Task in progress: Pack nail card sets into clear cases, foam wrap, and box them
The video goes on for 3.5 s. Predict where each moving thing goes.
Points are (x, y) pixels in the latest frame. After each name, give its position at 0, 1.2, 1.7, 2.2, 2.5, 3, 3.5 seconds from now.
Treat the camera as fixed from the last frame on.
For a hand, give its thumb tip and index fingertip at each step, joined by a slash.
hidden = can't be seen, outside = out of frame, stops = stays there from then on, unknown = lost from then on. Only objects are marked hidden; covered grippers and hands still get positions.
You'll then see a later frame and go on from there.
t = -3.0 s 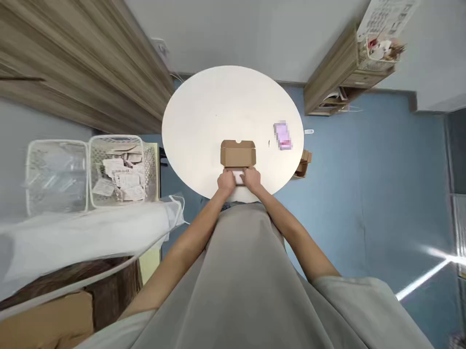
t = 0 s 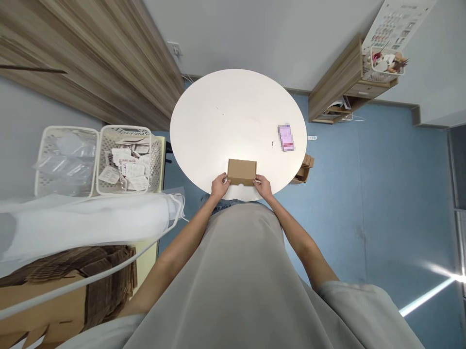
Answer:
small brown cardboard box: (242, 172) (241, 173) (242, 180) (242, 187) (250, 195) (270, 215) (301, 196)
left hand: (230, 180)/(231, 173) (230, 176)/(227, 170) (232, 187)/(227, 180) (233, 196)/(232, 191) (240, 203)/(238, 198) (259, 216)/(257, 211) (291, 199)/(287, 196)
right hand: (255, 181)/(252, 177) (254, 171)/(253, 168) (254, 184)/(255, 179) (254, 194)/(257, 192) (261, 205)/(266, 203) (279, 231)/(282, 228) (313, 209)/(314, 208)

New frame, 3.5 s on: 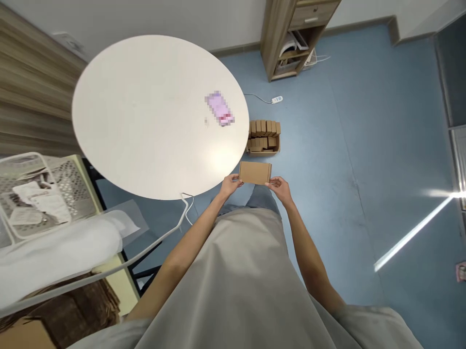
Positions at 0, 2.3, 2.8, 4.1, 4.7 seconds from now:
right hand: (266, 183)/(271, 181) (280, 142)/(284, 141) (253, 150)/(259, 148) (29, 214)/(45, 211) (50, 203)/(54, 197)

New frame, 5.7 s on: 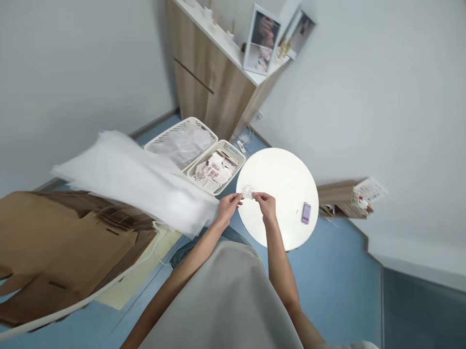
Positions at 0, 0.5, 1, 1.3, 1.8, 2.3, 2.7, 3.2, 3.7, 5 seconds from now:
press-on nail card: (248, 192) (269, 204) (292, 205) (298, 206) (304, 205) (301, 206) (299, 202) (302, 200) (302, 204) (292, 212)
left hand: (244, 192)/(243, 196) (265, 204)/(261, 205) (286, 206)/(285, 209) (295, 208)/(291, 205) (300, 209)/(292, 199) (296, 205)/(294, 204) (297, 204)/(292, 202) (298, 204)/(290, 193) (296, 202)/(292, 202) (291, 209)/(291, 205)
right hand: (253, 191)/(253, 197) (275, 206)/(273, 212) (294, 208)/(289, 211) (302, 208)/(297, 208) (307, 207)/(302, 210) (307, 206)/(300, 208) (304, 202)/(298, 202) (307, 202)/(302, 204) (308, 205)/(302, 205) (292, 208)/(289, 212)

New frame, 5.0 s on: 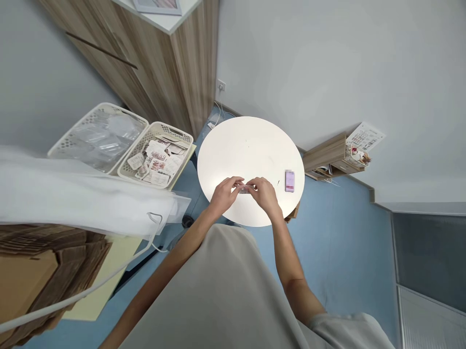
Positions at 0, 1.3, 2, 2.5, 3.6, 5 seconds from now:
press-on nail card: (244, 188) hidden (228, 203) stops
clear plastic hinged case: hidden hidden hidden hidden (113, 159) (273, 198)
left hand: (243, 185)/(244, 180) (213, 193)/(213, 190) (155, 170)/(158, 167) (93, 174)/(101, 171) (102, 177)/(104, 173) (274, 197)/(266, 187)

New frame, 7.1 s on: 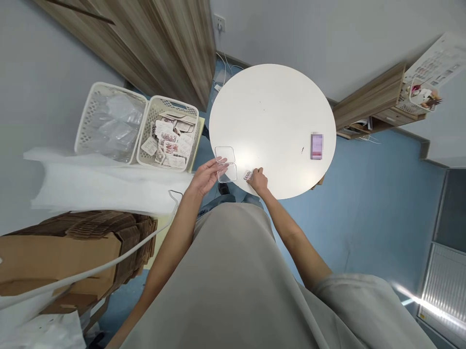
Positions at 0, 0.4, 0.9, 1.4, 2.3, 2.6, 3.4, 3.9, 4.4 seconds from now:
press-on nail card: (248, 175) (257, 173) (279, 160) (280, 162) (271, 170) (271, 168) (276, 163) (270, 160) (247, 156)
clear plastic hinged case: (226, 165) (239, 163) (267, 155) (278, 153) (273, 161) (272, 163) (276, 163) (270, 160) (247, 156)
left hand: (223, 166)/(223, 158) (236, 163)/(236, 155) (265, 154)/(264, 146) (276, 152)/(272, 142) (266, 159)/(267, 152) (260, 150)/(264, 148) (270, 153)/(274, 149) (265, 162)/(260, 159) (245, 161)/(239, 157)
right hand: (249, 180)/(254, 173) (261, 173)/(261, 172) (285, 161)/(289, 163) (284, 163)/(287, 167) (285, 141)/(279, 143) (285, 153)/(279, 149) (281, 170)/(279, 174) (275, 165)/(276, 173) (251, 162)/(254, 169)

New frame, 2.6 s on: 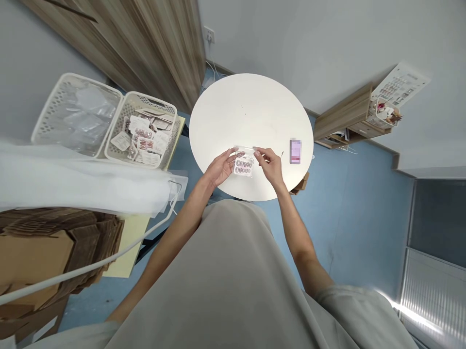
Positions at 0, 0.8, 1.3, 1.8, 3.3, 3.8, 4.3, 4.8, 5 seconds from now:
press-on nail card: (243, 167) (249, 163) (244, 160) (224, 156) (200, 165) (200, 165) (200, 165) hidden hidden
clear plastic hinged case: (244, 162) (249, 163) (244, 160) (224, 156) (200, 165) (200, 165) (200, 165) hidden hidden
white foam wrap sheet: (84, 182) (84, 182) (84, 182) (84, 182) (84, 182) (75, 176) (66, 177) (70, 175) (79, 177)
left hand: (233, 150)/(239, 148) (243, 153)/(248, 150) (240, 162)/(237, 159) (222, 161)/(217, 158) (127, 192)/(119, 187) (137, 191)/(131, 186) (115, 197)/(119, 192) (155, 184)/(156, 183) (191, 179)/(195, 179)
right hand: (255, 152)/(252, 149) (253, 169)/(253, 174) (248, 165)/(250, 173) (226, 162)/(231, 169) (138, 171)/(141, 169) (133, 187)/(136, 185) (122, 183)/(132, 176) (131, 170)/(158, 174) (171, 155)/(188, 161)

